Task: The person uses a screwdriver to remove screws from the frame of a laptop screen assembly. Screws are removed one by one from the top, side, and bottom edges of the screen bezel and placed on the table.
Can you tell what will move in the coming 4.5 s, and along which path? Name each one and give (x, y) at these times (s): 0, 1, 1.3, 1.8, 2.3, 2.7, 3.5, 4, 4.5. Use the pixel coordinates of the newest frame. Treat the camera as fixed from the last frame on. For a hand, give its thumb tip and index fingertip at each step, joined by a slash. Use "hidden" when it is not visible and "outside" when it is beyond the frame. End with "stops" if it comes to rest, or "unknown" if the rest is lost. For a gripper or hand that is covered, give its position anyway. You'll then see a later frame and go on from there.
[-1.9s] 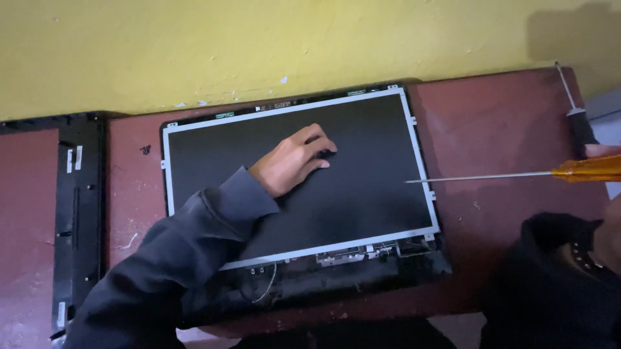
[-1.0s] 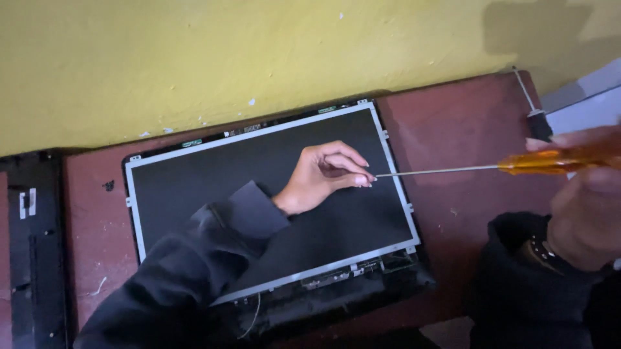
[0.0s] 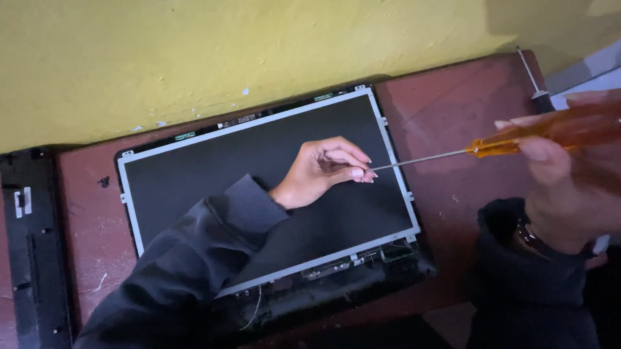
orange-handled screwdriver: (490, 146) (501, 215) (504, 219) (494, 230) (479, 251) (479, 247) (476, 242) (473, 240) (476, 237)
left hand: (363, 175)/(367, 163) (401, 230)/(435, 204) (401, 233)/(436, 205) (398, 233)/(433, 207) (406, 234)/(436, 203) (404, 234)/(430, 202) stops
right hand: (517, 130)/(573, 103) (499, 223)/(563, 193) (499, 228)/(565, 193) (511, 263)/(535, 219) (537, 259)/(508, 262) (525, 288)/(497, 231) (512, 270)/(480, 224) (501, 272)/(495, 231) (510, 258)/(492, 209)

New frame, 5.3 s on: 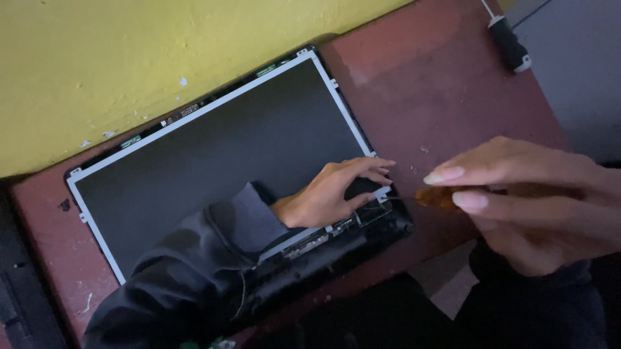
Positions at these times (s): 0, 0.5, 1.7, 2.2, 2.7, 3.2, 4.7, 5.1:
orange-handled screwdriver: (437, 198) (443, 200) (449, 205) (444, 206) (443, 205) (442, 207) stops
left hand: (376, 201)/(393, 162) (376, 202)/(393, 163) (380, 200)/(393, 174) (377, 202)/(391, 177) stops
right hand: (479, 237)/(448, 203) (463, 217)/(461, 204) (497, 233)/(476, 184) (466, 227)/(476, 215) (472, 230)/(461, 209) (470, 225)/(456, 205) (463, 228)/(466, 211) (466, 234)/(473, 215)

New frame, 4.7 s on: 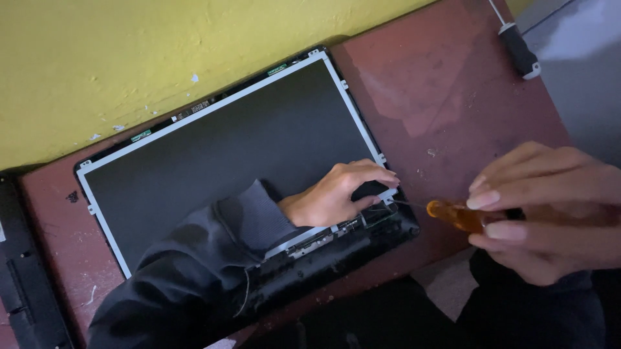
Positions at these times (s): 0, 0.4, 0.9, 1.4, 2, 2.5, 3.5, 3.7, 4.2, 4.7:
right hand: (472, 231)/(477, 214) (475, 237)/(484, 219) (495, 236)/(476, 227) (485, 236)/(476, 237) (481, 238)/(478, 228) (490, 250)/(475, 228) (489, 230)/(473, 196) (467, 237)/(471, 222) (479, 230)/(464, 196) (460, 227)/(464, 194)

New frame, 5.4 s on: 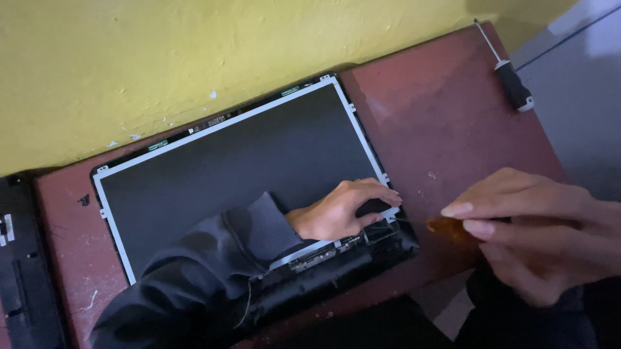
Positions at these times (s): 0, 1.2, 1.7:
orange-handled screwdriver: (449, 229) (444, 219) (469, 130)
left hand: (384, 220)/(399, 203) (384, 217)/(399, 204) (249, 236)/(249, 208)
right hand: (483, 249)/(468, 234) (431, 243)/(448, 208) (479, 143)/(515, 149)

